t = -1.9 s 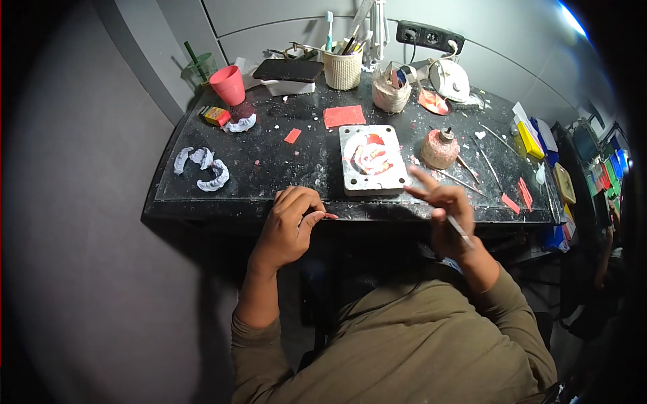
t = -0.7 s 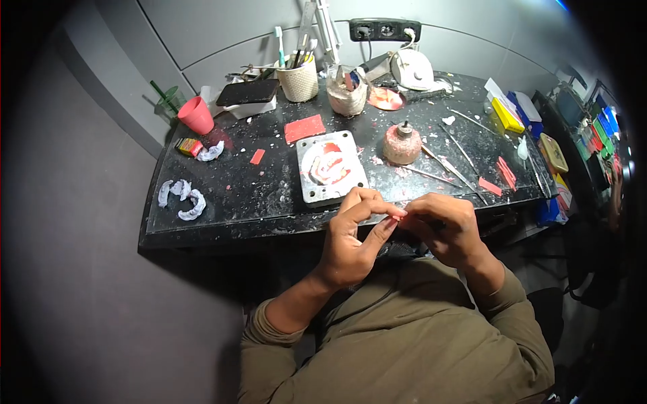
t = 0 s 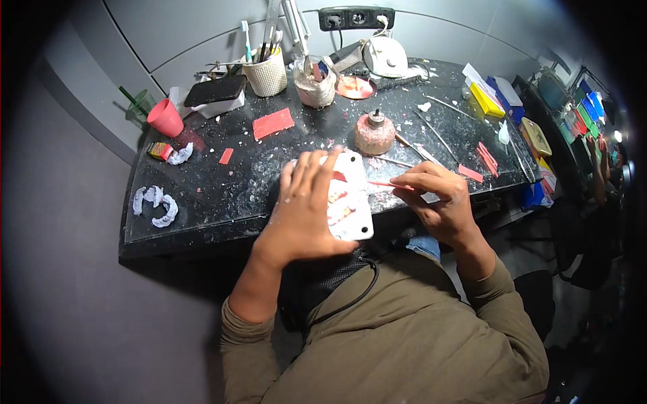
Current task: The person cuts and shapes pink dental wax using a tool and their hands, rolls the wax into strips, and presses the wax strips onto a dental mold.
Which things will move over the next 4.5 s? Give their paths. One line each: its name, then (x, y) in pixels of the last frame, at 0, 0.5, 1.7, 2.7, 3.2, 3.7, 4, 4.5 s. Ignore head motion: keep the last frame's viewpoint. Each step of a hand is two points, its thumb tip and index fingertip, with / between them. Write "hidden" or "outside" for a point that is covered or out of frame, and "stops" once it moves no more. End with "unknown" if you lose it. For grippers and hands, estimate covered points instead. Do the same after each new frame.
metal flask with dental mold: (339, 197) (353, 211) (353, 203) (349, 201) (351, 202) (353, 202) (349, 183) (355, 180)
thin pink wax strip: (389, 185) (373, 201) (372, 193) (365, 193) (367, 192) (371, 194) (386, 183) (394, 202)
left hand: (350, 238)/(337, 147) (371, 254)/(361, 182) (374, 249)/(357, 182) (373, 247)/(355, 189) (373, 248)/(355, 195) (369, 249)/(357, 190) (364, 229)/(346, 158) (382, 206)/(380, 200)
right hand: (399, 194)/(397, 184) (396, 205)/(391, 197) (389, 209)/(388, 198) (375, 215)/(371, 202) (389, 203)/(377, 196) (398, 207)/(384, 195) (414, 198)/(403, 184) (406, 215)/(408, 199)

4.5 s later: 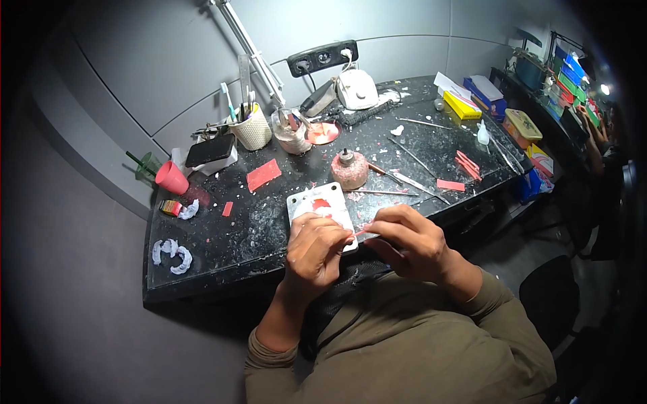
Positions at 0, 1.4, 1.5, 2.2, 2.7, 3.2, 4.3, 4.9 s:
thin pink wax strip: (360, 232) (368, 246) (366, 244) (366, 243) (367, 244) (370, 241) stops
left hand: (352, 237)/(347, 233) (361, 249)/(364, 247) (357, 246)/(363, 242) (362, 242)/(360, 239) (359, 243)/(359, 242) (363, 246)/(364, 235) stops
right hand: (373, 241)/(369, 228) (383, 249)/(372, 240) (381, 245)/(372, 236) (381, 248)/(369, 234) (380, 253)/(371, 240) (382, 249)/(378, 239) (379, 248)/(377, 237) (387, 245)/(381, 235)

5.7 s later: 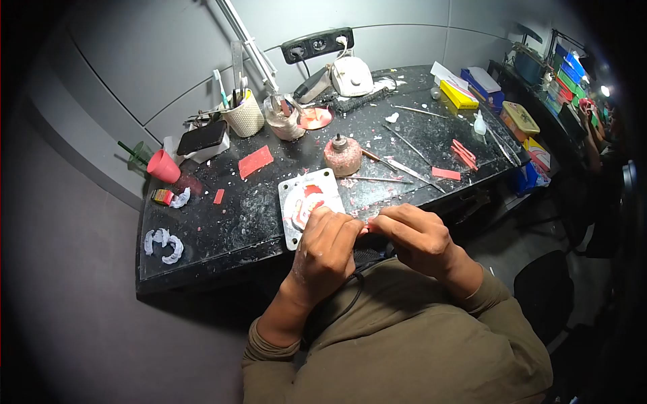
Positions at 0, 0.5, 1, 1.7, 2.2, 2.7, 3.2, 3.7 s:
thin pink wax strip: (366, 227) (369, 226) (369, 228) (368, 224) (367, 226) (353, 221) (350, 203) (329, 197)
left hand: (353, 236)/(359, 225) (354, 237)/(362, 224) (362, 232)/(367, 228) (358, 232)/(360, 223) (359, 230)/(361, 226) (330, 221)/(328, 214) (303, 208)/(300, 193) (329, 229)/(305, 181)
right hand: (381, 232)/(377, 219) (385, 227)/(379, 221) (385, 225)/(379, 222) (378, 229)/(376, 219) (374, 232)/(373, 222) (377, 228)/(376, 218) (370, 210)/(369, 204) (346, 205)/(349, 202)

